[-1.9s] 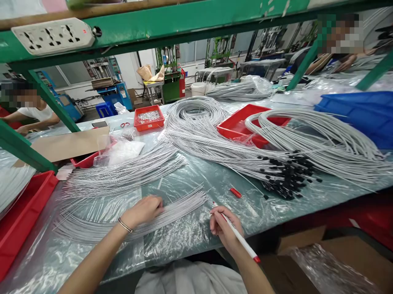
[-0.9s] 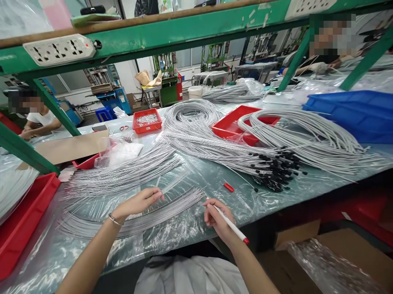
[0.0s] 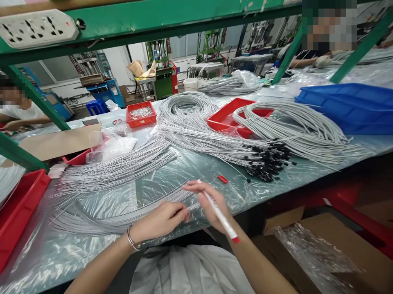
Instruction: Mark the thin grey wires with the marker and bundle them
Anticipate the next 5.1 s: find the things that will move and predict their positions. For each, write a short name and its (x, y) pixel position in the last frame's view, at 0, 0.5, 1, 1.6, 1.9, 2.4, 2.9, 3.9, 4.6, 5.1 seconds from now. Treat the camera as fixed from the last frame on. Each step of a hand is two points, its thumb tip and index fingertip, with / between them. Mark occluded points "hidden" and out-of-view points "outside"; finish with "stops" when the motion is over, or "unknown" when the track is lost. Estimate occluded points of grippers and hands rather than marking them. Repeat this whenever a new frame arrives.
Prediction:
white marker with red end: (219, 213) (222, 219) (220, 221) (214, 227) (214, 229) (225, 220) (217, 224) (228, 216) (235, 215) (217, 256)
small bunch of thin grey wires: (130, 229) (128, 229) (128, 229) (130, 227) (130, 226) (133, 226) (136, 221) (140, 215) (140, 217) (154, 214)
left hand: (188, 211)/(187, 222) (190, 211)/(188, 218) (188, 213)/(185, 221) (191, 200)/(188, 212) (193, 201)/(189, 214) (197, 208)/(190, 220) (199, 199)/(191, 211) (204, 204)/(194, 213) (202, 206)/(196, 214) (220, 214)/(218, 212)
right hand: (200, 193)/(190, 188) (195, 206)/(203, 220) (193, 206)/(203, 220) (201, 204)/(198, 189) (199, 207)/(199, 192) (202, 200)/(204, 213) (206, 204)/(205, 187) (210, 200)/(214, 211) (215, 201)/(214, 208) (203, 206)/(198, 204)

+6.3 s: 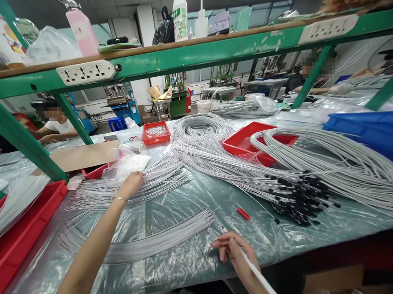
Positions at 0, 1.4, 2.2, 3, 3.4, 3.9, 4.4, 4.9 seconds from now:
white marker with red end: (252, 266) (256, 275) (253, 272) (256, 274) (276, 284) (288, 287) (250, 279) (247, 275)
small bunch of thin grey wires: hidden (139, 237) (138, 239) (136, 237) (136, 232) (136, 231) (144, 256) (142, 262)
left hand: (143, 177)/(143, 175) (170, 226)/(163, 233) (160, 239)/(158, 230) (154, 230)/(145, 238) (153, 225)/(146, 232) (152, 222)/(147, 230) (154, 253)/(144, 266) (200, 259)/(197, 269)
right hand: (230, 239)/(219, 241) (229, 239)/(220, 242) (227, 238)/(219, 241) (228, 238)/(221, 241) (245, 241)/(234, 242) (254, 242)/(242, 242) (222, 258)/(203, 234) (216, 240)/(211, 239)

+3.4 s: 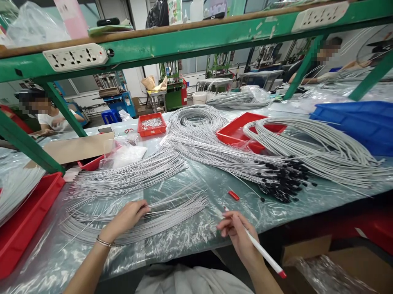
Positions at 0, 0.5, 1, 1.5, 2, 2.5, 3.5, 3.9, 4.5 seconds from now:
white marker with red end: (257, 245) (266, 246) (235, 240) (233, 239) (232, 233) (235, 238) (235, 234) (235, 235) (237, 240)
small bunch of thin grey wires: (135, 214) (136, 213) (144, 230) (142, 235) (138, 238) (136, 238) (137, 236) stops
left hand: (151, 207)/(145, 214) (150, 204)/(145, 213) (153, 228)/(144, 240) (194, 229)/(191, 239) (200, 224)/(196, 234) (203, 222)/(198, 236) (206, 224)/(201, 234) (205, 226)/(201, 237) (208, 225)/(206, 236)
right hand: (233, 214)/(224, 217) (240, 214)/(231, 216) (212, 226)/(197, 210) (208, 213)/(204, 214) (208, 208)/(200, 195) (205, 219)/(211, 234) (204, 219)/(215, 232) stops

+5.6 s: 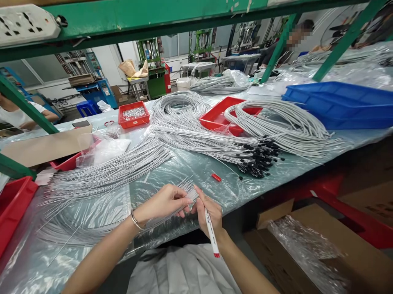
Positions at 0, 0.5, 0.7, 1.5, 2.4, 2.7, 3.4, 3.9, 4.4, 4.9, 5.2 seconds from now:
white marker with red end: (211, 228) (216, 217) (218, 214) (240, 216) (223, 215) (224, 216) (227, 216) (240, 220) (198, 255) (202, 218) (204, 200)
small bunch of thin grey wires: (125, 227) (124, 228) (125, 229) (128, 226) (134, 220) (134, 220) (133, 222) (129, 223) (146, 227) (154, 217) (150, 211)
left hand: (194, 203)/(190, 211) (193, 207)/(187, 216) (195, 213)/(187, 222) (198, 205)/(189, 213) (198, 208)/(190, 215) (199, 208)/(191, 216) (199, 208)/(191, 216) (197, 208)/(190, 215) (217, 222)/(208, 222) (186, 214)/(176, 189) (148, 214)/(154, 220)
right hand: (198, 201)/(195, 186) (193, 199)/(194, 205) (192, 201)/(201, 212) (223, 197)/(212, 189) (204, 200)/(208, 209) (206, 201)/(212, 213) (208, 203)/(212, 213) (231, 200)/(222, 198) (191, 208)/(182, 218) unknown

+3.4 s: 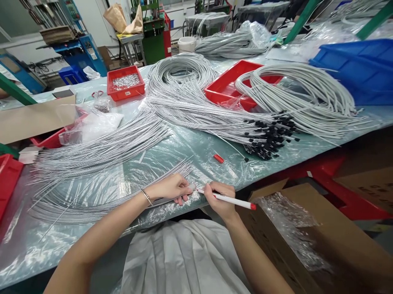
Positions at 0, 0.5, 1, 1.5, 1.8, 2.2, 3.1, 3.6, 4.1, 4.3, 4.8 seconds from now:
white marker with red end: (227, 199) (243, 206) (194, 241) (200, 205) (204, 185) (203, 195) (200, 198) (139, 237) (191, 233) (230, 220) (243, 214)
small bunch of thin grey wires: (124, 207) (119, 207) (137, 214) (144, 210) (142, 196) (26, 161) hidden hidden hidden hidden hidden
left hand: (197, 192)/(187, 198) (195, 192)/(186, 198) (222, 217)/(209, 211) (183, 208)/(172, 176) (139, 201)/(146, 206) (73, 143)/(82, 153) (138, 162)/(138, 163) unknown
right hand: (206, 186)/(211, 196) (235, 185)/(224, 182) (188, 193)/(178, 202) unknown

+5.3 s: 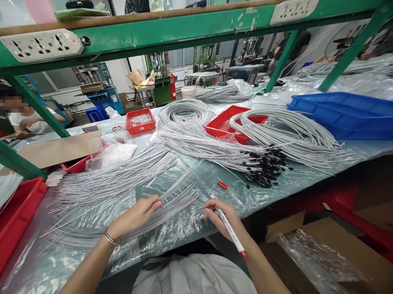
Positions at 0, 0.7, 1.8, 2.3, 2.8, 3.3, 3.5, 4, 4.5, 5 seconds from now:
white marker with red end: (230, 230) (253, 209) (223, 221) (223, 221) (221, 220) (215, 232) (220, 225) (222, 227) (224, 223) (224, 223)
small bunch of thin grey wires: (130, 219) (140, 235) (128, 235) (127, 233) (127, 233) (129, 232) (129, 232) (128, 234) stops
left hand: (162, 203)/(160, 211) (189, 218)/(189, 231) (196, 215)/(194, 225) (196, 211)/(192, 218) (195, 214)/(191, 223) (196, 202)/(191, 214) (198, 205)/(193, 216) (202, 221)/(198, 231) (196, 216)/(192, 224) (198, 217)/(192, 228)
right hand: (206, 212)/(204, 211) (225, 188)/(220, 178) (195, 208)/(204, 221) (194, 211)/(202, 220) (197, 204)/(198, 208) (200, 206)/(197, 191) (197, 208)/(198, 209) (194, 212)/(201, 226) (196, 207)/(208, 221) (197, 206)/(209, 220)

